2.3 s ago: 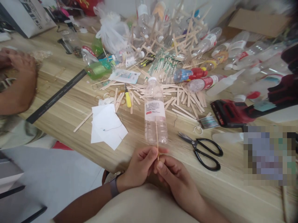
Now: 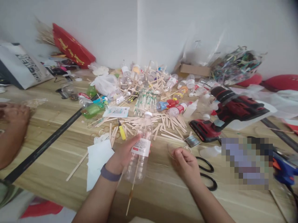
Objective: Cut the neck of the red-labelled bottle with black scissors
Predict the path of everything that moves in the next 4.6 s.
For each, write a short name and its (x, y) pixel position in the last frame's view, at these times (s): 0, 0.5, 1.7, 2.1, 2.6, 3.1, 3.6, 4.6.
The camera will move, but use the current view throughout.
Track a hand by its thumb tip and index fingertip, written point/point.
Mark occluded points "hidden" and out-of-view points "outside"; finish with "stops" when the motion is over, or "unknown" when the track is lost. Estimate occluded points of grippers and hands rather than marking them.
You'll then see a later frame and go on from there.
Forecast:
clear plastic bottle with red-and-white label and skewer: (140, 149) (136, 143) (131, 141) stops
thin tan string: (169, 152) (166, 152) hidden (161, 152) (158, 157) (155, 156) (159, 163) (185, 177)
left hand: (141, 134)/(148, 138) (142, 141)/(135, 129) (169, 164)/(166, 155) (146, 152)/(147, 156) (174, 166)/(177, 167) (171, 169)/(172, 173) (189, 191)/(193, 198) (183, 179)/(185, 189)
right hand: (175, 150)/(171, 157) (176, 150)/(173, 153) (163, 165)/(160, 162) (177, 154)/(177, 157) (177, 166)/(173, 167) (194, 165)/(189, 159) (198, 183)/(188, 167) (201, 178)/(198, 180)

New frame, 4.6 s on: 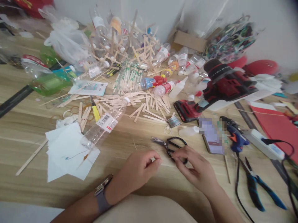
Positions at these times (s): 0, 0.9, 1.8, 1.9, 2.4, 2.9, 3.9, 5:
black scissors: (171, 147) (173, 147) (188, 180) (188, 179) (186, 171) (186, 164) hidden (207, 163)
thin tan string: (161, 159) (138, 143) (159, 148) (159, 148) (150, 159) (152, 141) (129, 146) (133, 142)
small white plastic ring: (168, 130) (168, 130) (168, 130) (168, 130) (168, 130) (168, 130) (164, 148) (159, 149)
left hand: (159, 160)/(160, 168) (163, 157)/(162, 161) (165, 150)/(160, 154) (167, 151)/(161, 155) (165, 156)/(161, 160) (152, 142)/(152, 146) (161, 150)/(158, 156) (163, 147)/(157, 153)
right hand: (177, 157)/(174, 160) (178, 155)/(176, 145) (205, 183)/(168, 174) (205, 179)/(167, 172) (192, 163)/(168, 160) (187, 167)/(180, 154) (171, 154)/(166, 154) (184, 177)/(172, 168)

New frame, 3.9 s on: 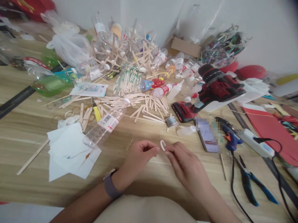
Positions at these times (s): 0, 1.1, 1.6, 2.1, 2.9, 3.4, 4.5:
thin tan string: (130, 145) (134, 140) (135, 141) (146, 138) (161, 133) (161, 136) (162, 138)
small white plastic ring: (163, 146) (158, 146) (159, 146) (155, 143) (156, 144) (159, 150) (163, 157)
left hand: (160, 148)/(157, 154) (162, 144)/(156, 151) (163, 142)/(157, 148) (159, 141)/(154, 147) (160, 145)/(156, 152) (162, 151)/(157, 157) (163, 156)/(160, 160)
right hand: (170, 150)/(166, 152) (183, 171)/(171, 163) unknown

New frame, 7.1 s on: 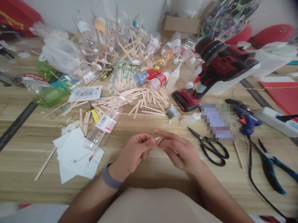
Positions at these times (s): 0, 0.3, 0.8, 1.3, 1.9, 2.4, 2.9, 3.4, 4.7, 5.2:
small white plastic ring: (158, 140) (159, 142) (157, 144) (153, 144) (158, 148) (160, 152) (154, 142) (154, 144) (155, 144) (156, 146)
left hand: (159, 139)/(151, 147) (159, 141)/(157, 147) (157, 146)/(158, 150) (150, 145)/(149, 152) (158, 144)/(158, 149) (158, 148)/(159, 150) (152, 139)/(152, 142) (152, 143)/(153, 143) (152, 143)/(151, 146) (151, 144)/(152, 149)
right hand: (165, 146)/(159, 149) (165, 144)/(158, 145) (165, 143)/(158, 144) (161, 145)/(154, 147) (159, 139)/(158, 142) (158, 137)/(158, 140) (154, 142)/(152, 141) (156, 144)/(154, 144) (159, 142)/(158, 144) (158, 142)/(158, 145)

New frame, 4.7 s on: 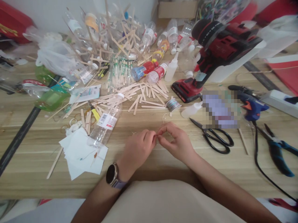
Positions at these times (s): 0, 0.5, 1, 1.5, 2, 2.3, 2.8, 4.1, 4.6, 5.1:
thin tan string: (162, 121) (163, 121) (156, 133) (155, 135) (154, 134) (153, 134) (154, 134) (163, 125) stops
small white plastic ring: (156, 137) (157, 139) (155, 134) (155, 136) (157, 135) (157, 135) (156, 133) stops
left hand: (154, 136)/(152, 139) (152, 137)/(154, 142) (154, 136)/(154, 138) (154, 138)/(154, 139) (153, 137)/(154, 138) (152, 137)/(154, 138) (152, 136)/(152, 138) (154, 138)/(157, 138) stops
right hand: (160, 135)/(159, 137) (159, 135)/(159, 138) (158, 134)/(158, 136) (160, 135)/(158, 138) (159, 136)/(159, 135) (164, 134)/(165, 137) (161, 133)/(161, 136) (164, 130)/(165, 136) (165, 128)/(164, 133) (162, 128)/(163, 134)

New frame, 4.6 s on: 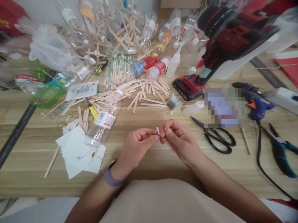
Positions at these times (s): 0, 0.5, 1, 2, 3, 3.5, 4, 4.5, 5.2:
thin tan string: (163, 125) (163, 125) (164, 122) (161, 125) (157, 133) (157, 133) (155, 136) stops
small white plastic ring: (158, 131) (158, 132) (147, 124) (156, 128) (156, 133) (155, 136) (155, 136) (156, 140) (156, 140)
left hand: (159, 135)/(159, 136) (159, 135)/(160, 138) (149, 125)/(148, 128) (157, 131)/(158, 134) (153, 136)/(155, 132) (156, 136)/(157, 133) (151, 136)/(151, 138) stops
right hand: (166, 128)/(164, 133) (163, 128)/(164, 134) (168, 126)/(165, 129) (162, 127)/(162, 127) (164, 131)/(155, 131) (162, 134)/(154, 134) (159, 134)/(152, 136) (156, 137)/(152, 139) (157, 140)/(152, 142)

